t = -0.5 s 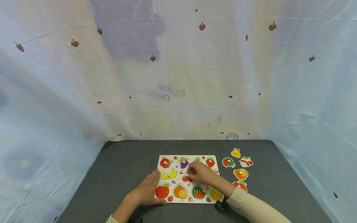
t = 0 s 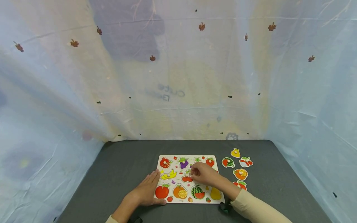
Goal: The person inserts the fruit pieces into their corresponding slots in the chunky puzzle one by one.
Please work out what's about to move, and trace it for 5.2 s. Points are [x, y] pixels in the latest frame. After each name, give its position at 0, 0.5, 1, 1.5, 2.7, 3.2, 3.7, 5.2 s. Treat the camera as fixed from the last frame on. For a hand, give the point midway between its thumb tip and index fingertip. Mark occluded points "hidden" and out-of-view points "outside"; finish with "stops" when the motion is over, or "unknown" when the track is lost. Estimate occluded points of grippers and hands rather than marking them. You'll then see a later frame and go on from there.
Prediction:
right hand: [190, 178] [196, 175] [204, 171] [215, 167] [243, 157] [246, 161] [245, 162] [244, 160]

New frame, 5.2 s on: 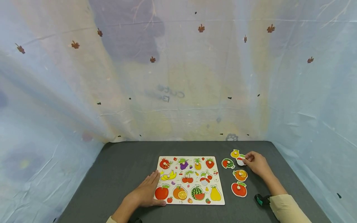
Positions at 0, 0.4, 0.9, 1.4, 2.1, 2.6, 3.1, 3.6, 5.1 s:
red and white lychee puzzle piece: [242, 160] [238, 162] [232, 164] [226, 165] [220, 168] [216, 170] [211, 175] [206, 178] [205, 178]
right hand: [243, 161] [239, 162] [233, 164] [226, 165] [220, 168] [216, 170] [210, 173] [206, 176] [204, 179]

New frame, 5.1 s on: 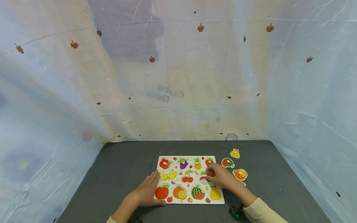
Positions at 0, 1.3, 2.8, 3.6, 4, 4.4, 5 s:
red apple puzzle piece: hidden hidden [238, 189] [235, 185] [227, 182] [218, 181] [204, 180]
right hand: [204, 178] [215, 180] [235, 189] [233, 186] [225, 183] [216, 181] [202, 181]

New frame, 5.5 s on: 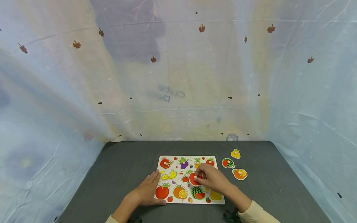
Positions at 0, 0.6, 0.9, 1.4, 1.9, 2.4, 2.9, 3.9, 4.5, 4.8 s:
red apple puzzle piece: [195, 178] [183, 178] [177, 180] [174, 183] [167, 187] [163, 189] stops
right hand: [193, 180] [181, 180] [176, 181] [172, 184] [166, 187] [162, 189] [160, 191] [162, 193] [172, 186] [179, 183]

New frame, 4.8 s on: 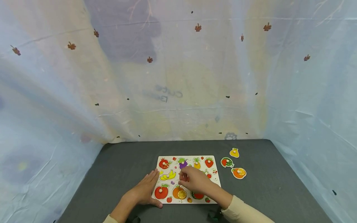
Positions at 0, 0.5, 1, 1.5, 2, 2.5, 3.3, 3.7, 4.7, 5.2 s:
right hand: [178, 184] [189, 180] [201, 177] [214, 172] [228, 167] [236, 165] [235, 173] [236, 174] [235, 174] [232, 172]

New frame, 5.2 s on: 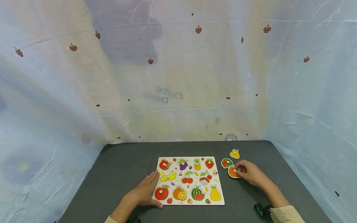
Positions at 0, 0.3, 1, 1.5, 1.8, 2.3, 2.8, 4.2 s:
orange fruit puzzle piece: [234, 172] [230, 169] [217, 172] [208, 176] [204, 178] [196, 180] [189, 184] [181, 192]
right hand: [233, 173] [229, 170] [216, 172] [206, 176] [202, 178] [195, 181] [189, 185] [179, 193]

